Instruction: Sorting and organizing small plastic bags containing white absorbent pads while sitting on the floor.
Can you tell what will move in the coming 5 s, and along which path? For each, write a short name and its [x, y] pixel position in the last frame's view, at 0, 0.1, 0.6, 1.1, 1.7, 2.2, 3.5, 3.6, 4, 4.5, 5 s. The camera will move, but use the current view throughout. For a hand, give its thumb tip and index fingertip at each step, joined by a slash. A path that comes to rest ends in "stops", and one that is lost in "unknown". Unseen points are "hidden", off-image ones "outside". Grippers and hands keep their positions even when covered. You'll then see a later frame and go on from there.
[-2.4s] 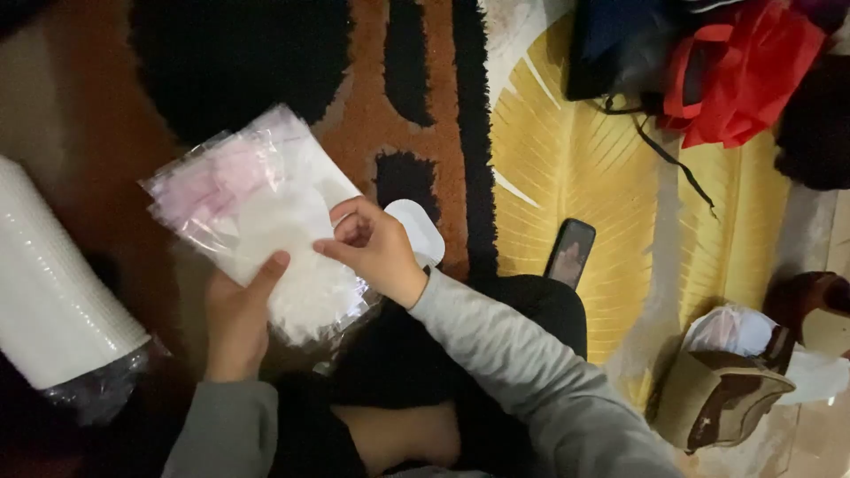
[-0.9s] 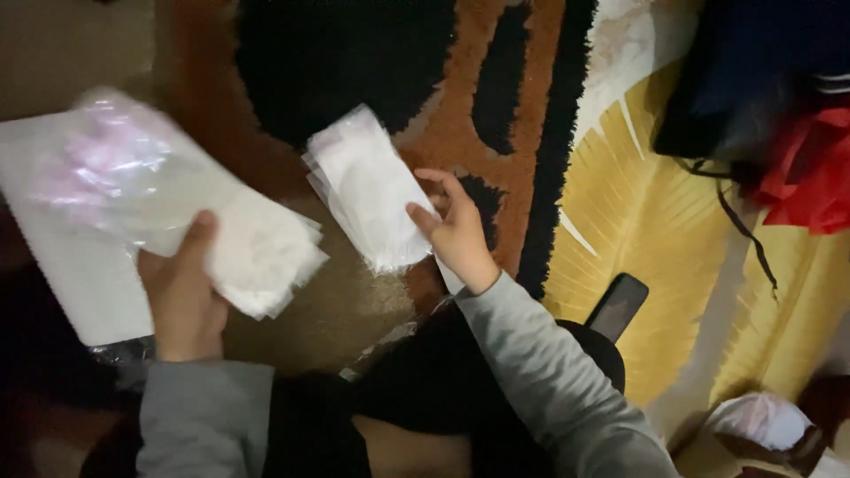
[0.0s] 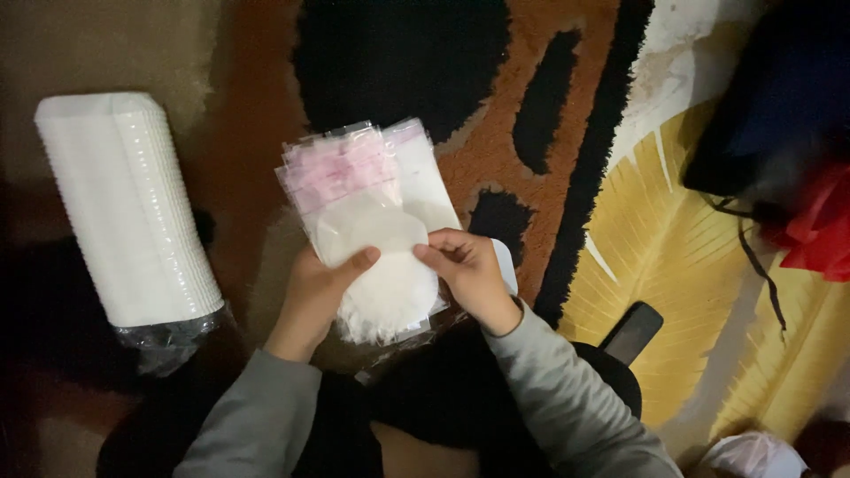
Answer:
bundle of bagged white pads: [361, 232] [358, 230] [288, 210] [353, 227] [353, 228] [337, 217] [375, 241] [372, 239] [333, 226] [345, 228] [379, 250]
clear bag with white pad: [392, 246] [394, 243] [414, 203] [424, 186] hidden hidden hidden hidden hidden hidden hidden
clear bag with white pad: hidden hidden hidden hidden [402, 231] [436, 200] hidden hidden hidden hidden hidden
clear bag with white pad: hidden hidden hidden hidden hidden hidden [389, 239] [394, 236] [421, 205] [421, 201] hidden
left hand: [389, 238]/[369, 240] [389, 237]/[366, 238] [320, 208]/[303, 212] [382, 243]/[361, 242] [381, 233]/[359, 233] [358, 228]/[343, 227] [400, 242]/[381, 241] [397, 238]/[379, 236] [341, 230]/[335, 208] [353, 234]/[344, 216] [389, 252]/[381, 233]
right hand: [411, 248]/[413, 248] [416, 242]/[413, 242] [450, 207]/[461, 192] [417, 251]/[428, 231] [427, 240]/[436, 227] [455, 220]/[457, 211] [411, 251]/[430, 252] [422, 246]/[430, 249] [458, 222]/[470, 185] [447, 222]/[460, 193] [411, 261]/[432, 270]

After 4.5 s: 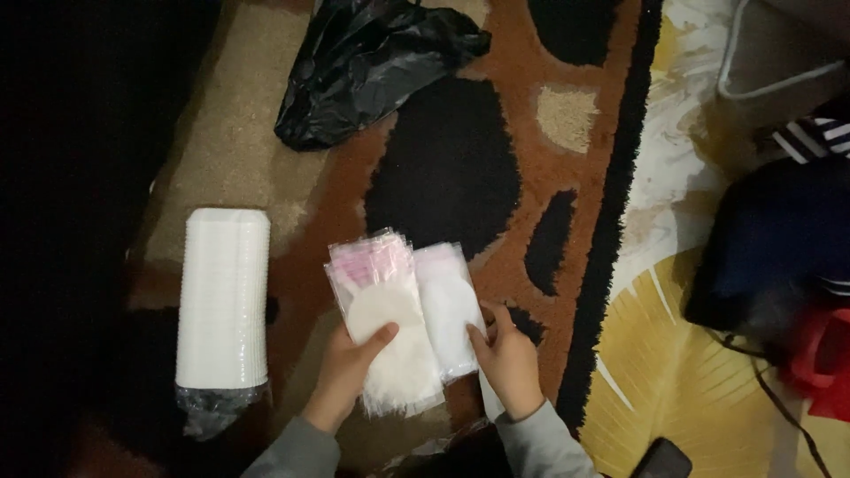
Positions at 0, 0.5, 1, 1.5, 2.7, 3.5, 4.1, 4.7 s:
bundle of bagged white pads: [385, 323] [411, 344] [380, 325] [362, 316] [389, 329] [360, 314] [395, 333] [378, 320]
clear bag with white pad: hidden [420, 346] [462, 310] [443, 309] hidden hidden hidden hidden
clear bag with white pad: hidden hidden hidden hidden [416, 335] [444, 309] hidden hidden
clear bag with white pad: hidden hidden hidden hidden hidden hidden [406, 336] [463, 300]
left hand: [393, 327]/[385, 314] [419, 345]/[413, 330] [389, 327]/[379, 310] [370, 315]/[362, 305] [395, 332]/[390, 321] [368, 316]/[361, 302] [403, 336]/[397, 327] [393, 317]/[382, 328]
right hand: [470, 330]/[482, 305] [437, 358]/[454, 368] [479, 323]/[471, 317] [476, 325]/[487, 297] [441, 349]/[437, 339] [476, 329]/[489, 300] [434, 358]/[447, 359] [484, 328]/[487, 310]

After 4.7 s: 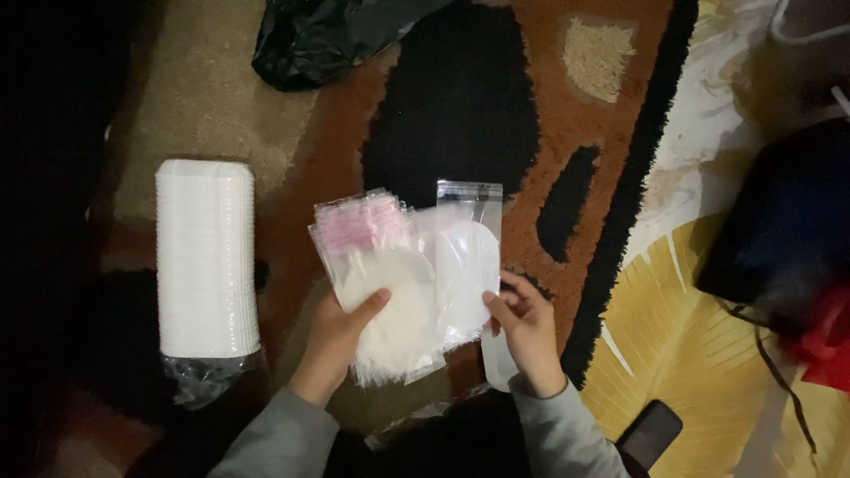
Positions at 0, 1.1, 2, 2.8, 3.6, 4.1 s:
bundle of bagged white pads: [377, 288] [401, 303] [371, 285] [371, 283] [388, 289] [403, 300]
clear bag with white pad: hidden [424, 307] [452, 272] hidden hidden hidden
clear bag with white pad: hidden hidden hidden [469, 294] [457, 265] hidden
left hand: [394, 286]/[381, 295] [406, 308]/[404, 289] [391, 290]/[375, 294] [387, 283]/[372, 289] [403, 293]/[390, 298] [418, 303]/[402, 301]
right hand: [489, 296]/[492, 276] [447, 326]/[457, 337] [480, 296]/[487, 287] [495, 294]/[500, 279] [461, 308]/[466, 292] [449, 321]/[445, 323]

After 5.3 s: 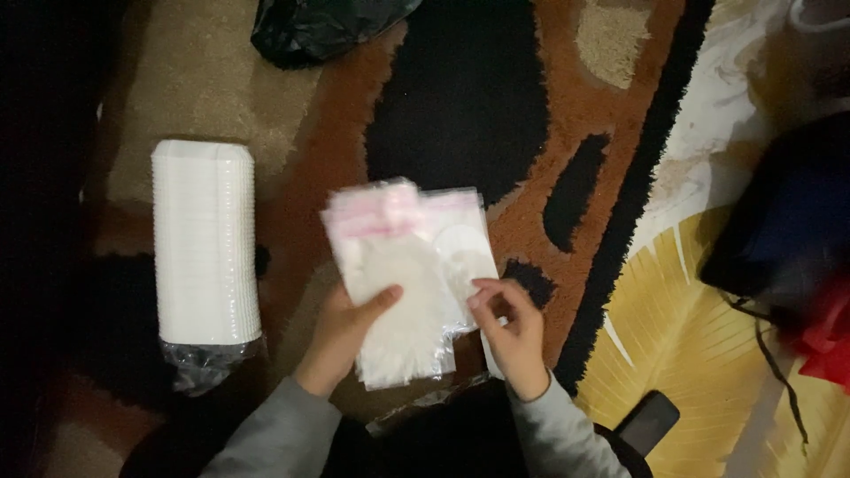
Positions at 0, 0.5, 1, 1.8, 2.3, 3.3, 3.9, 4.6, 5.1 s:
bundle of bagged white pads: [389, 285] [389, 281] [368, 272] [413, 296] [363, 266] [352, 261] [356, 264] [412, 295] [394, 287]
clear bag with white pad: hidden hidden hidden [426, 304] [466, 272] [455, 260] [455, 260] hidden hidden
clear bag with white pad: hidden hidden hidden hidden hidden hidden hidden [418, 298] [468, 278]
left hand: [410, 286]/[392, 285] [406, 287]/[388, 285] [393, 272]/[375, 276] [417, 299]/[411, 281] [387, 268]/[372, 275] [377, 258]/[359, 260] [379, 261]/[361, 261] [438, 299]/[417, 295] [410, 289]/[393, 290]
right hand: [469, 299]/[472, 290] [480, 290]/[479, 296] [483, 274]/[497, 260] [453, 312]/[458, 298] [495, 270]/[506, 262] [449, 301]/[457, 283] [443, 310]/[454, 284] [442, 331]/[459, 313] [480, 282]/[476, 281]

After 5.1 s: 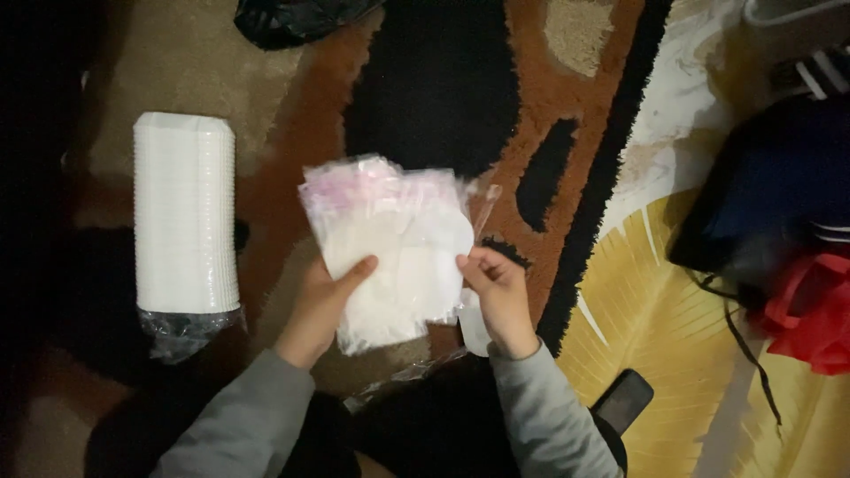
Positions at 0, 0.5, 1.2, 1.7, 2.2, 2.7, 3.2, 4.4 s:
bundle of bagged white pads: [368, 255] [314, 220] [381, 239] [312, 211] [384, 247] [341, 220] [357, 225] [333, 217]
clear bag with white pad: hidden hidden [411, 253] [432, 246] hidden hidden hidden hidden
clear bag with white pad: hidden hidden hidden hidden [397, 266] [435, 250] [439, 241] hidden
left hand: [383, 255]/[368, 259] [319, 208]/[307, 211] [399, 243]/[383, 246] [332, 207]/[320, 214] [402, 255]/[383, 254] [364, 225]/[350, 230] [378, 235]/[361, 239] [350, 220]/[341, 228]
right hand: [454, 255]/[450, 255] [461, 243]/[470, 237] [427, 275]/[433, 275] [455, 265]/[464, 272] [421, 287]/[427, 287] [461, 264]/[464, 244] [460, 250]/[464, 233] [462, 254]/[479, 226]

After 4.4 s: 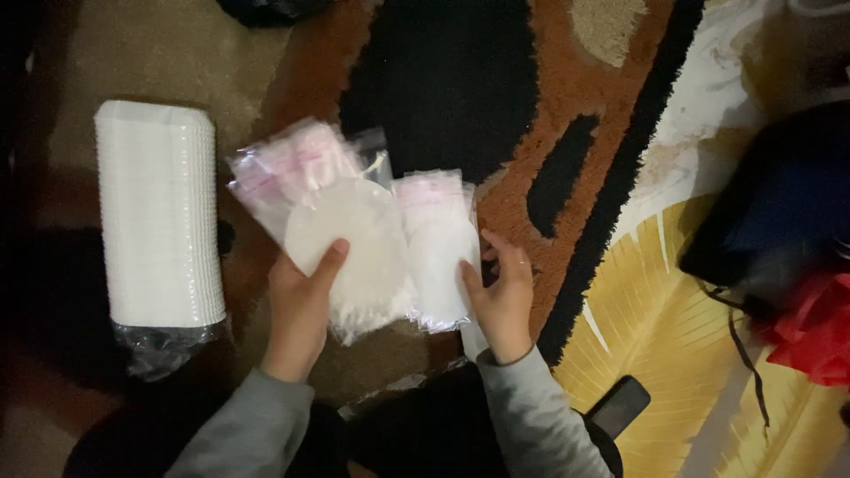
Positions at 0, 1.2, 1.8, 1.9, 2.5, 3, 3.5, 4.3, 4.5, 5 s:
bundle of bagged white pads: [328, 228] [363, 248] [325, 229] [316, 227] [366, 249] [370, 249] [330, 226] [372, 249] [329, 226] [351, 240]
clear bag with white pad: hidden hidden hidden hidden hidden hidden hidden [464, 248] [460, 254] [445, 245]
left hand: [347, 234]/[337, 238] [384, 254]/[371, 258] [350, 235]/[335, 242] [339, 223]/[326, 228] [386, 259]/[369, 260] [388, 252]/[370, 258] [352, 236]/[333, 236] [391, 263]/[368, 255] [357, 234]/[335, 234] [379, 248]/[356, 245]
right hand: [466, 262]/[486, 234] [460, 277]/[474, 262] [467, 274]/[481, 245] [468, 271]/[487, 240] [447, 283]/[458, 270] [461, 279]/[455, 275] [478, 267]/[484, 246] [453, 284]/[454, 285] [460, 278]/[476, 245] [459, 270]/[467, 257]

